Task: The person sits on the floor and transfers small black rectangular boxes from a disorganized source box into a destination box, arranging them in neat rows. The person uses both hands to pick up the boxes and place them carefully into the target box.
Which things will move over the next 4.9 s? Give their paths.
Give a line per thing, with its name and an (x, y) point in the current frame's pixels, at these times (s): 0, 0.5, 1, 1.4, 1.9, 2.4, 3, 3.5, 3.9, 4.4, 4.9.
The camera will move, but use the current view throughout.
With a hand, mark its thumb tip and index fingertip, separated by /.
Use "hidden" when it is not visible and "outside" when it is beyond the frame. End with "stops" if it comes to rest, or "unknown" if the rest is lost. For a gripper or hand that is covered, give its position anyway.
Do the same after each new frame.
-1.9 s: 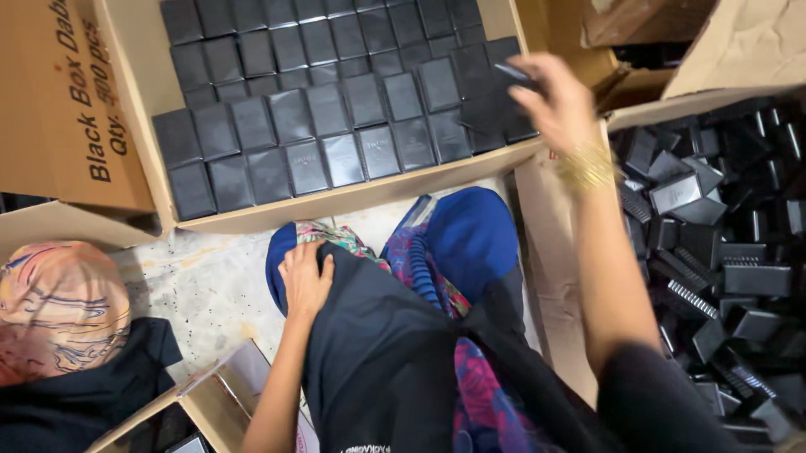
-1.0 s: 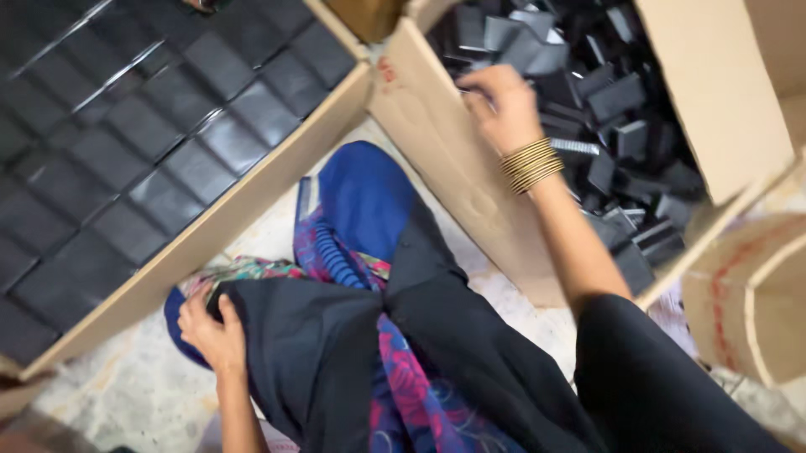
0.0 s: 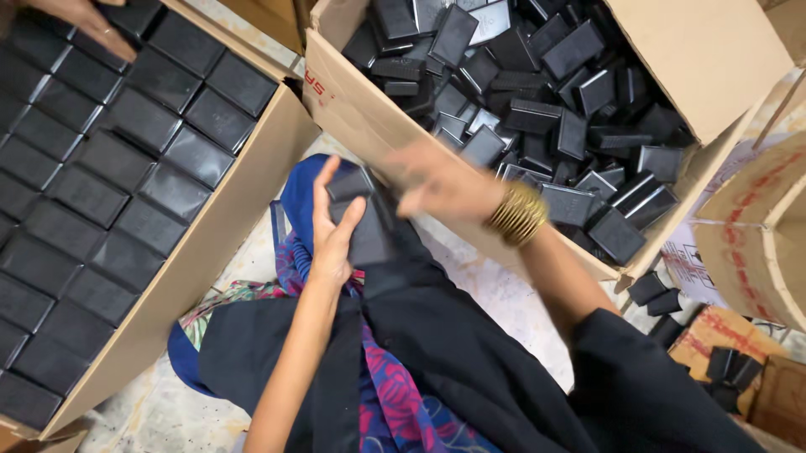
stack of small black boxes: (361, 216) (354, 265) (278, 287) (276, 286) (217, 338) (202, 368) (106, 416) outside outside outside hidden
stack of small black boxes: hidden (506, 93) (511, 95) (476, 124) outside outside outside outside hidden hidden hidden
left hand: (367, 208)/(335, 167) (356, 264)/(340, 220) (274, 282)/(262, 254) (270, 282)/(262, 255) (216, 339)/(197, 317) (201, 375)/(196, 356) (106, 424)/(102, 404) (77, 392)/(45, 408) (233, 370)/(212, 371) (232, 371)/(213, 372) (228, 346)/(190, 342)
right hand: (418, 184)/(411, 141) (509, 128)/(519, 63) (518, 139)/(517, 95) (475, 144)/(487, 95) (414, 45)/outside outside outside outside outside outside (317, 132)/(308, 126)

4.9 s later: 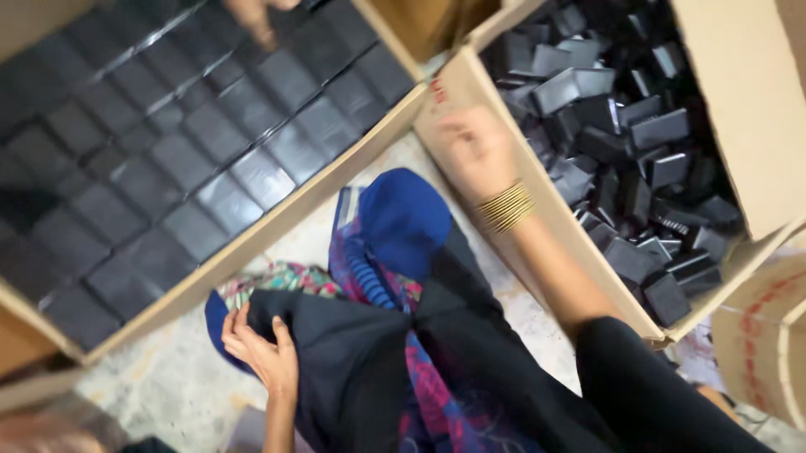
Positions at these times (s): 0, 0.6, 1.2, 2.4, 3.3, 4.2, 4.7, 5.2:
stack of small black boxes: hidden (535, 38) (420, 246) (363, 258) (393, 265) (284, 334) (250, 365) (239, 374)
small black box: hidden hidden hidden hidden (601, 163) (622, 51) (60, 105) (23, 121)
left hand: (280, 318)/(246, 303) (390, 228)/(376, 204) (416, 234)/(431, 227) (355, 254)/(354, 239) (358, 235)/(385, 230) (248, 345)/(257, 305) (224, 386)/(225, 345) (218, 391)/(223, 349)
right hand: (453, 136)/(448, 127) (509, 58)/(539, 32) (545, 109)/(539, 79) (431, 176)/(429, 153) (611, 200)/(613, 183) (607, 80)/(630, 52) (60, 121)/(53, 70) (47, 153)/(28, 100)

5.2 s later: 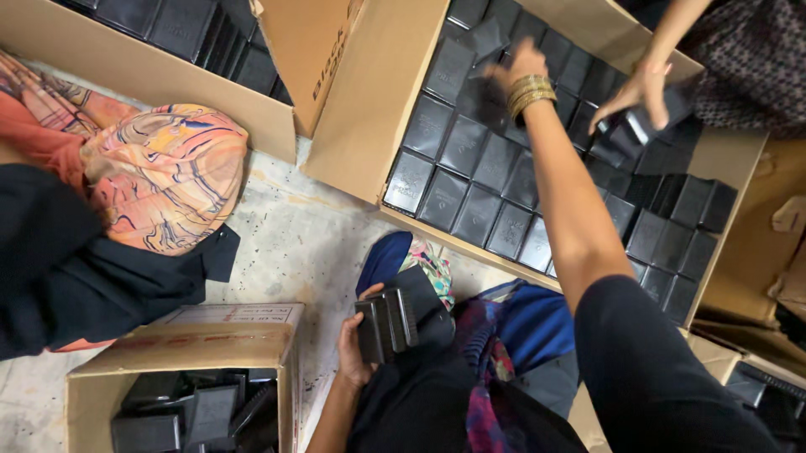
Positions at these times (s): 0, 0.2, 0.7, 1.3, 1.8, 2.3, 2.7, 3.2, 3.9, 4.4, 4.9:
stack of small black boxes: (385, 325) (382, 321) (386, 317) (449, 159) (474, 86) (481, 90) stops
left hand: (359, 314)/(379, 287) (353, 312)/(373, 285) (356, 304)/(378, 282) (399, 156)/(412, 115) (357, 259)/(343, 238) (384, 261)/(372, 240) (460, 280)/(460, 256) (612, 404)/(621, 387) (594, 421)/(602, 410) (592, 432)/(597, 420) outside/(602, 429)
right hand: (471, 76)/(508, 50) (465, 56)/(492, 2) (467, 103)/(487, 61) (449, 190)/(474, 117) (471, 86)/(482, 92) (479, 143)/(531, 107) outside outside outside (664, 447)/outside outside

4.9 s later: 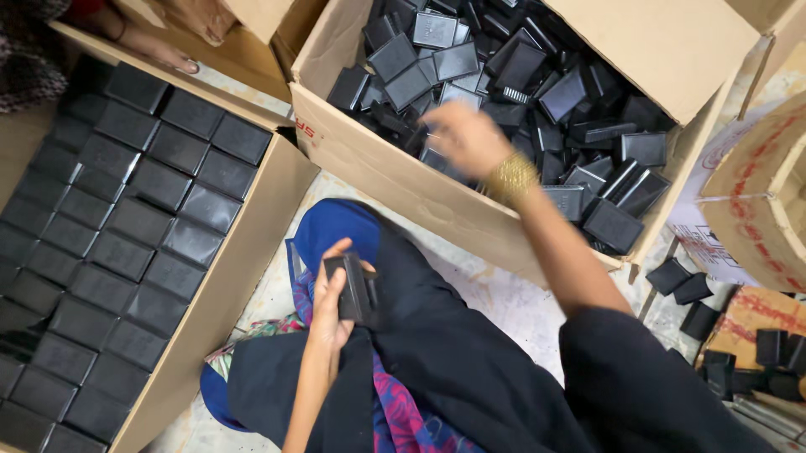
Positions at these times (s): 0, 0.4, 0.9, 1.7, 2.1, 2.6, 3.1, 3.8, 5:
stack of small black boxes: (353, 288) (367, 302) (351, 286) (321, 274) (342, 234) (320, 279) (298, 302) (266, 399) outside
small black box: hidden hidden (466, 127) (463, 121) (378, 201) (348, 254) (326, 274) hidden hidden
small black box: hidden hidden hidden hidden (433, 74) (448, 67) (458, 87) outside hidden
left hand: (346, 270)/(349, 242) (366, 300)/(359, 259) (339, 277)/(332, 247) (304, 273)/(290, 248) (305, 237)/(314, 211) (280, 285)/(313, 239) (267, 313)/(289, 261) (245, 415)/(257, 368) (166, 432)/(136, 445)
right hand: (435, 158)/(430, 135) (502, 106)/(514, 91) (466, 150)/(474, 100) (469, 133)/(474, 101) (385, 232)/(374, 187) (460, 107)/(445, 74) (469, 89)/(483, 60) outside outside

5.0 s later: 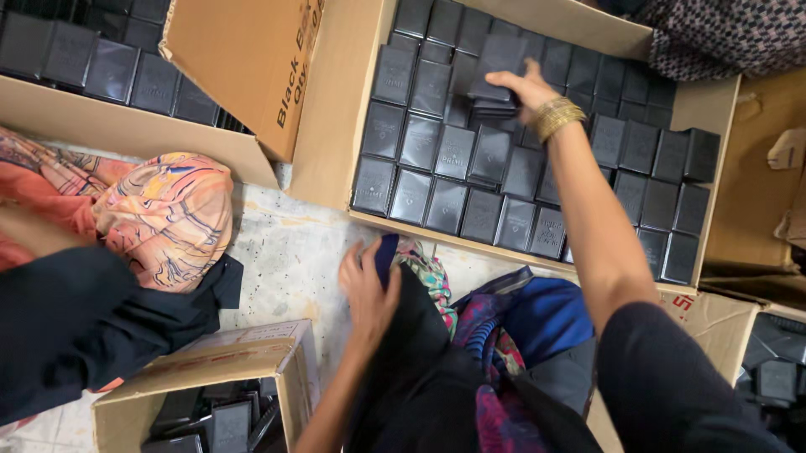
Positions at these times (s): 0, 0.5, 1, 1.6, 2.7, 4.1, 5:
stack of small black boxes: (499, 78) (466, 98) stops
stack of small black boxes: hidden hidden hidden hidden (746, 378) (565, 381) (451, 318)
stack of small black boxes: hidden hidden hidden hidden hidden (722, 419) (762, 306)
left hand: (395, 265)/(374, 238) (399, 295)/(380, 271) (400, 294)/(383, 271) (463, 318)/(467, 304) (593, 374)/(604, 361) (572, 371)/(576, 344) (444, 301)/(451, 284)
right hand: (486, 79)/(513, 55) (452, 109)/(478, 100) (481, 137)/(520, 104) (748, 402)/(764, 393) (716, 376)/(763, 382) (696, 409)/(726, 418) (748, 321)/(765, 298)

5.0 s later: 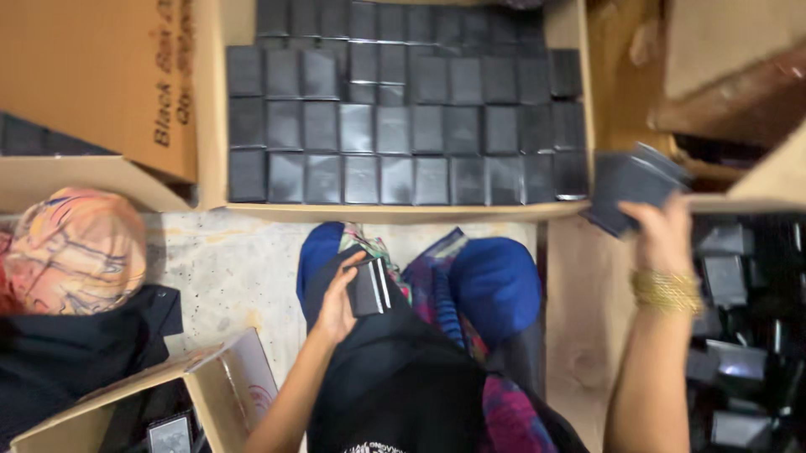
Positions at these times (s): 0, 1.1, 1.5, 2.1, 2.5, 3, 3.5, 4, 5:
stack of small black boxes: (369, 286) (296, 151) (367, 75) hidden hidden hidden hidden hidden hidden
stack of small black boxes: (633, 189) (309, 71) hidden hidden hidden hidden hidden hidden hidden
stack of small black boxes: hidden hidden hidden hidden (641, 295) (672, 310) (494, 337) (502, 304) (506, 308)
small black box: hidden hidden hidden hidden hidden hidden hidden (619, 263) (525, 314)
left hand: (355, 269)/(365, 253) (267, 159)/(255, 141) (282, 254)/(271, 240) (382, 273)/(383, 254) (427, 272)/(433, 255) (553, 296)/(553, 269) (504, 311)/(508, 313) (504, 298)/(509, 288) (517, 292)/(516, 292)
right hand: (633, 210)/(648, 184) (302, 156)/(309, 104) (358, 61)/(384, 68) (557, 258)/(561, 244) (621, 283)/(661, 294) (678, 300)/(671, 299) (692, 246)/(658, 255) (623, 257)/(638, 253) (634, 312)/(632, 297)

